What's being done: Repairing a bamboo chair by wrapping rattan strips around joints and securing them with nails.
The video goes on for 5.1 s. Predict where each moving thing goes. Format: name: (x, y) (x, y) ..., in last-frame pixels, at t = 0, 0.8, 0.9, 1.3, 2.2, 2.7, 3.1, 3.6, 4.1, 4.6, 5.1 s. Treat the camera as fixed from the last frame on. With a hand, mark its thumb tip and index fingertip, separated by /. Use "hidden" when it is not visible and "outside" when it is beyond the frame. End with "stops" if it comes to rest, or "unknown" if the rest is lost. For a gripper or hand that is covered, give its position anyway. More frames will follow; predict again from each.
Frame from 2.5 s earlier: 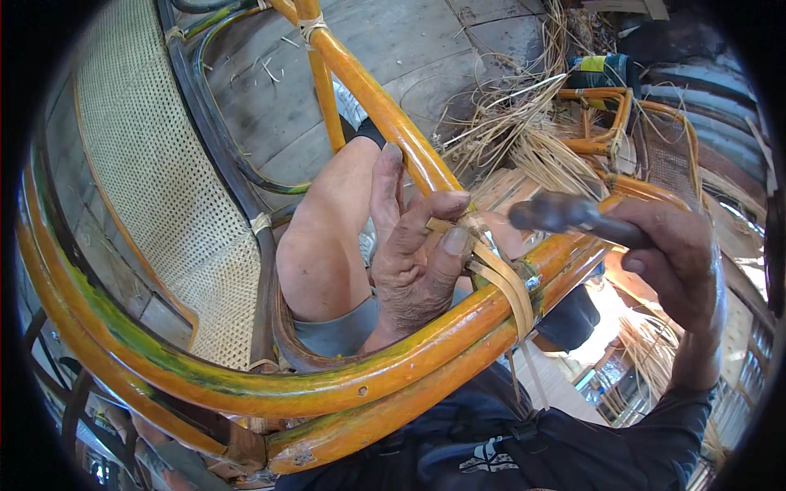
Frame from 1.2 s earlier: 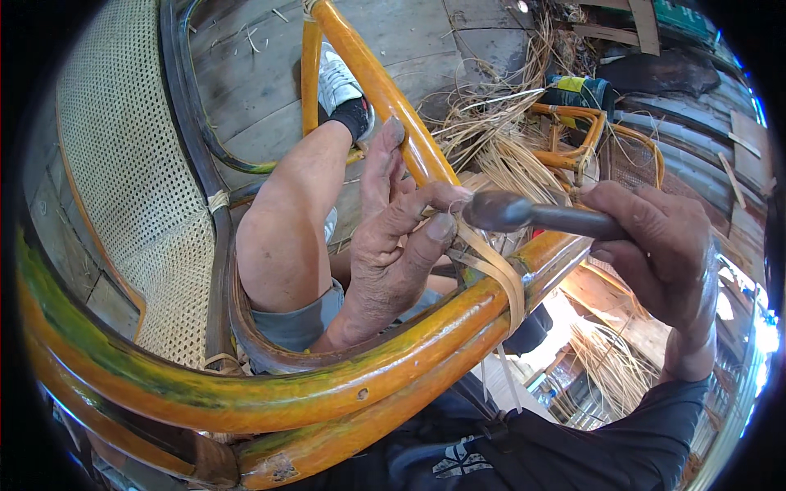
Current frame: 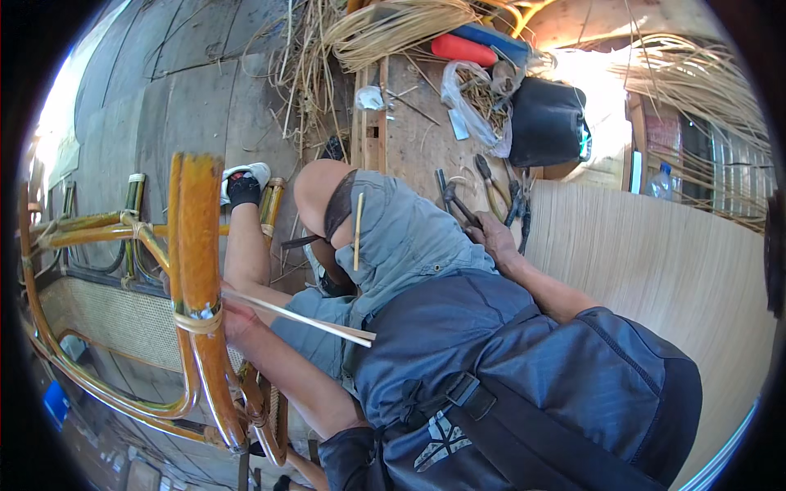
orange bamboo chair with woven cane panel: (190, 344) (169, 336) (164, 336) (155, 339) (163, 338) (167, 336) (172, 338) (204, 384) (223, 392) (205, 403) (224, 399)
small nail: hidden hidden hidden hidden hidden hidden hidden (328, 122) (160, 285) (172, 280) (175, 281)
rattan binding strips: (200, 323) (179, 332) (175, 332) (169, 337) (174, 333) (178, 327) (180, 324) (224, 295) (216, 299) (189, 310) (204, 295)
left hand: (180, 303)/(172, 276) (165, 296)/(162, 270) (165, 293)/(161, 266) (162, 295)/(158, 270) (162, 298)/(156, 266) (167, 287)/(163, 263) (169, 293)/(166, 267) (190, 288)/(178, 266) (207, 273)/(188, 264) (185, 294)/(163, 296) (204, 276)/(179, 293)
right hand: (472, 229)/(476, 218) (483, 190)/(485, 187) (478, 205)/(479, 201) (466, 210)/(467, 205) (484, 188)/(484, 183) (484, 194)/(485, 193) (483, 185)/(477, 180) (350, 93)/(333, 86) (194, 306)/(183, 304) (199, 305)/(184, 305) (157, 276)/(158, 273)

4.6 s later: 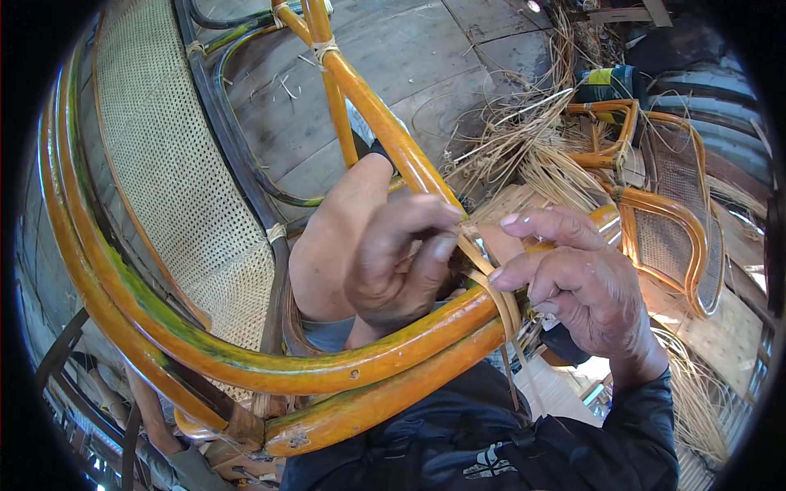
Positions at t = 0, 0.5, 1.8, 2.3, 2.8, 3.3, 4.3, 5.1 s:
orange bamboo chair with woven cane panel: (282, 372) (293, 371) (277, 358) (270, 370) (288, 375) (293, 382) (283, 360) (249, 376)
ball-peen hammer: (526, 363) (526, 363) hidden hidden hidden hidden hidden (642, 318)
small nail: (484, 223) (478, 226) (445, 241) (450, 250) (474, 239) (476, 242) hidden hidden
rattan binding strips: (500, 292) (501, 288) (490, 294) (490, 295) (502, 295) (503, 296) (486, 299) (461, 307)
left hand: (441, 236)/(441, 209) (468, 247)/(458, 236) (443, 237)/(439, 234) (453, 248)/(451, 242) (464, 249)/(463, 245) (463, 246)/(467, 243) (456, 252)/(464, 241) (446, 252)/(450, 249)
right hand: (525, 307)/(516, 288) (517, 218)/(505, 209) (659, 176)/(651, 140) (566, 265)/(553, 256) (525, 275)/(503, 262) (520, 282)/(505, 265) (601, 286)/(598, 277) (647, 303)/(630, 290)

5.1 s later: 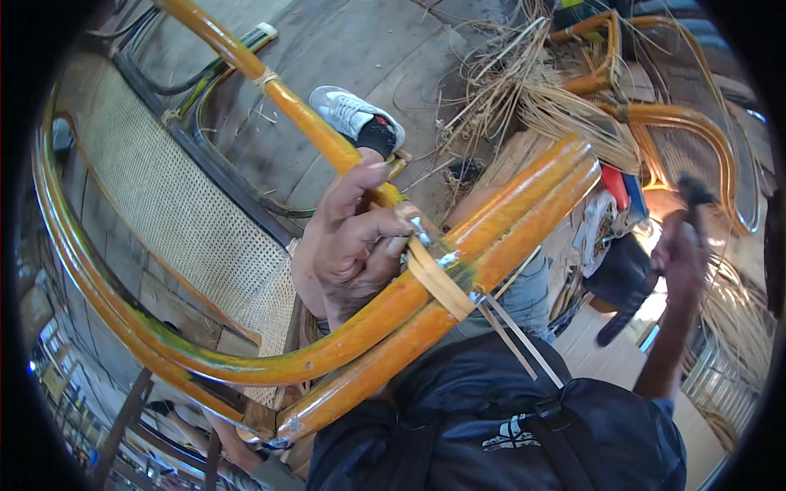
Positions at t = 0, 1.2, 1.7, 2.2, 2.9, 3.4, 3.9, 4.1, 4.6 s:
orange bamboo chair with woven cane panel: (252, 371) (289, 369) (287, 371) (286, 365) (300, 341) (312, 342) (302, 348) (294, 350) (256, 328)
ball-peen hammer: (669, 258) (536, 188) (540, 169) (594, 202) (435, 252) (450, 241) (443, 250) (428, 259) (556, 240)
rattan binding strips: (438, 281) (471, 262) (467, 264) (471, 264) (470, 290) (471, 292) (479, 291) (478, 296) (424, 232)
left hand: (415, 229)/(410, 227) (432, 231)/(431, 216) (423, 233)/(427, 218) (412, 228)/(424, 219) (372, 195)/(367, 178) (398, 205)/(387, 181) (386, 194)/(389, 170) (401, 190)/(392, 169) (367, 172)/(355, 150)
right hand: (678, 235)/(658, 224) (562, 226)/(568, 173) (573, 208)/(574, 165) (592, 262)/(591, 199) (481, 282)/(463, 251) (482, 275)/(460, 243) (496, 271)/(466, 242) (491, 273)/(464, 243) (551, 317)/(549, 279)

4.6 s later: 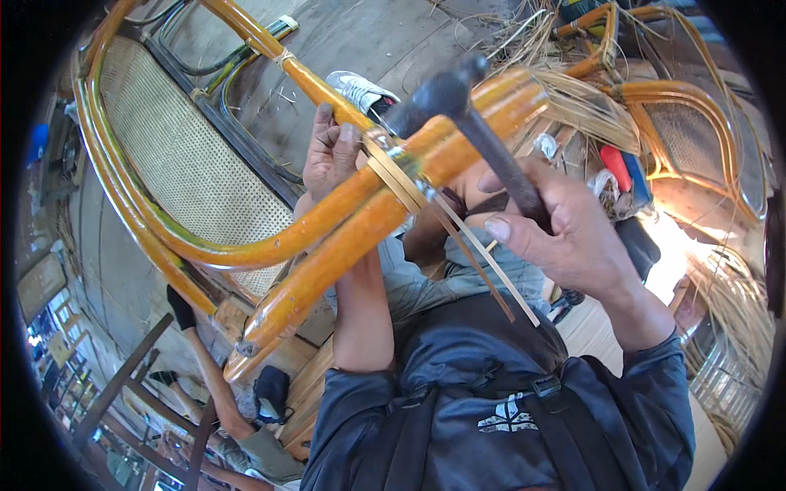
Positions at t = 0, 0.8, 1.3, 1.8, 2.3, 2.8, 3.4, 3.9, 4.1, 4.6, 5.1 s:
orange bamboo chair with woven cane panel: (246, 255) (215, 238) (227, 246) (273, 287) (304, 300) (314, 291) (316, 284) (302, 298) (298, 300) (293, 303) (249, 253)
ball-peen hammer: (491, 153) (454, 223) (536, 198) (468, 94) (420, 110) (424, 125) (429, 91) (429, 130) (421, 94) (441, 83) (585, 250)
rattan binding strips: (397, 179) (344, 151) (373, 165) (429, 187) (431, 174) (429, 167) (431, 164) (427, 171) (422, 171) (422, 178) (392, 175)
left hand: (346, 126)/(339, 112) (336, 121)/(333, 111) (335, 123)/(335, 116) (369, 141)/(364, 146) (377, 142)/(365, 148) (378, 140)/(364, 148) (383, 137)/(371, 145) (377, 141)/(366, 148) (373, 139)/(364, 146) (372, 145)/(362, 144) (359, 157)/(346, 139)
right hand: (493, 224)/(497, 198) (481, 257)/(472, 250) (545, 243)/(541, 214) (519, 115)/(505, 78) (477, 108)/(441, 64) (491, 114)/(439, 66) (477, 104)/(430, 56) (487, 119)/(436, 82) (462, 103)/(428, 63) (501, 94)/(467, 46) (589, 237)/(585, 244)

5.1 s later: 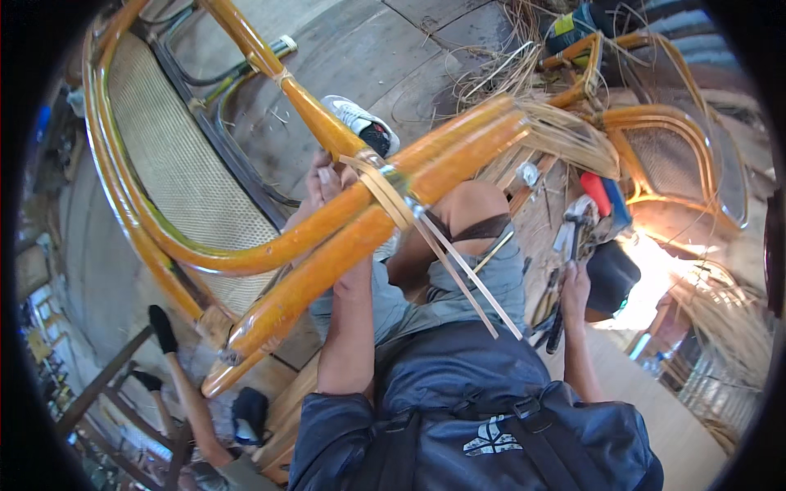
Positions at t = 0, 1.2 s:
rattan binding strips: (387, 195) (377, 182)
left hand: (356, 175)/(345, 156) (366, 211)/(323, 170)
right hand: (573, 263)/(569, 270) (538, 255)/(538, 244)

